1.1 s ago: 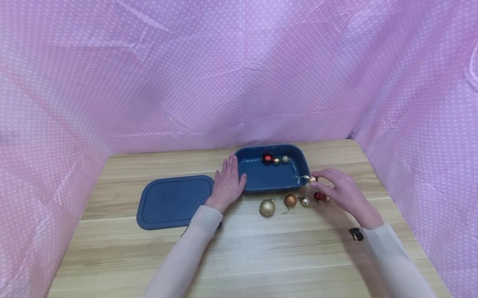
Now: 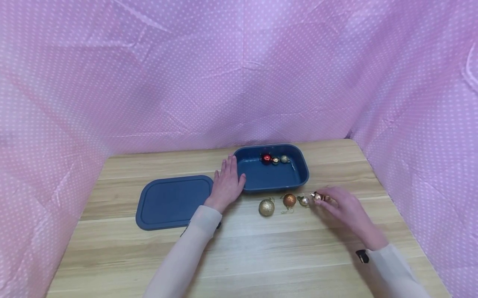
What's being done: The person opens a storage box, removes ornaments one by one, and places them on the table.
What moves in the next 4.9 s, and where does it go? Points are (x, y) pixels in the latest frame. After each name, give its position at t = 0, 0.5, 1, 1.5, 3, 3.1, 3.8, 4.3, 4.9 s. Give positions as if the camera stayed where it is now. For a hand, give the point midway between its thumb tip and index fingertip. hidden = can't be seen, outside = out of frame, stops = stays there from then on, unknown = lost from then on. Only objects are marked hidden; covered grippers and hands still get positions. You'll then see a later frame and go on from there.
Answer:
small shiny gold ball ornament: (317, 197) (316, 205) (316, 208) (313, 209) stops
right hand: (318, 201) (315, 208) (314, 209) (315, 209) (300, 181) (298, 177) (289, 162) (281, 160) (277, 161)

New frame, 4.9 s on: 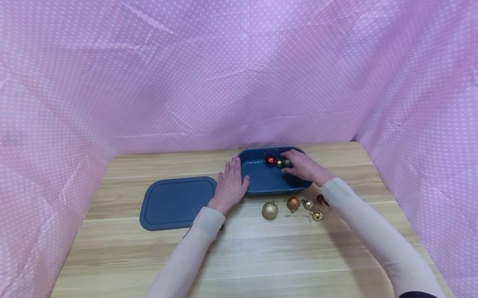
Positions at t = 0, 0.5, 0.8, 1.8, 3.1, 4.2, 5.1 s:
small pale gold glitter ball ornament: (287, 163) (284, 168) (284, 169) (284, 169) (302, 172) (332, 192) (331, 207)
right hand: (281, 163) (280, 168) (281, 168) (283, 170) (303, 173) (335, 194) (334, 210)

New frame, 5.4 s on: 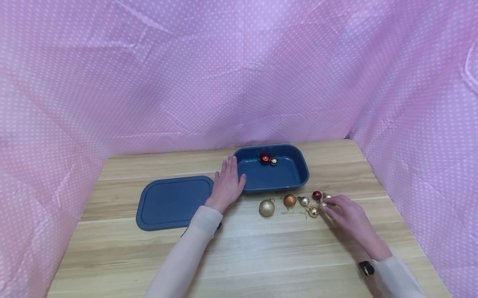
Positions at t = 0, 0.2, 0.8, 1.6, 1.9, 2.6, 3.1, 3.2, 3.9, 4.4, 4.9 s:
right hand: (325, 208) (324, 208) (324, 209) (299, 178) (287, 170) (278, 161) (274, 160) stops

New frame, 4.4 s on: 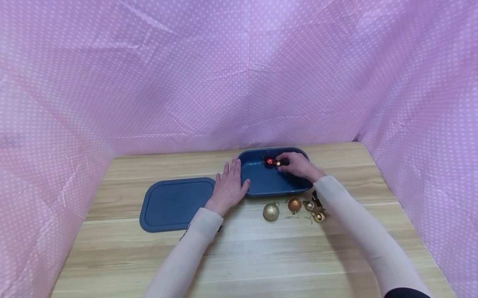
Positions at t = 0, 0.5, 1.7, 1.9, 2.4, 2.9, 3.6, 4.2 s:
small shiny gold ball ornament: (279, 164) (279, 162) (287, 165) (289, 169) (294, 179) (297, 191) (295, 211) (289, 218)
right hand: (277, 164) (278, 162) (286, 166) (288, 170) (294, 181) (297, 192) (295, 212) (288, 220)

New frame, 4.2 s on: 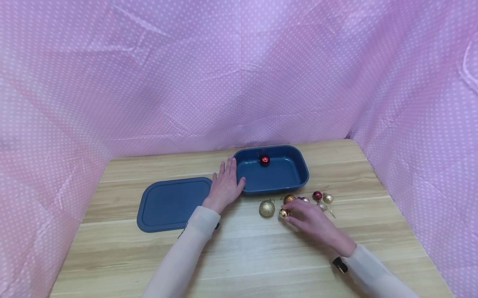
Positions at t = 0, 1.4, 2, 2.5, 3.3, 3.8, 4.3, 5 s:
right hand: (283, 216) (281, 221) (281, 221) (286, 213) (279, 173) (268, 167) (264, 163) (263, 163)

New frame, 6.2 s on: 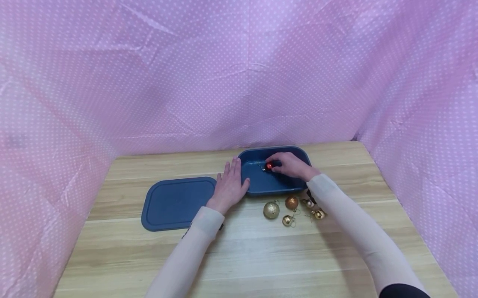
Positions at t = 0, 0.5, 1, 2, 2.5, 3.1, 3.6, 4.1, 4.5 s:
shiny red ball ornament: (270, 166) (271, 164) (274, 166) (284, 175) (291, 179) (301, 188) (308, 198) (308, 206) (307, 212)
right hand: (268, 166) (271, 164) (274, 166) (285, 176) (292, 180) (303, 190) (309, 200) (311, 210) (310, 215)

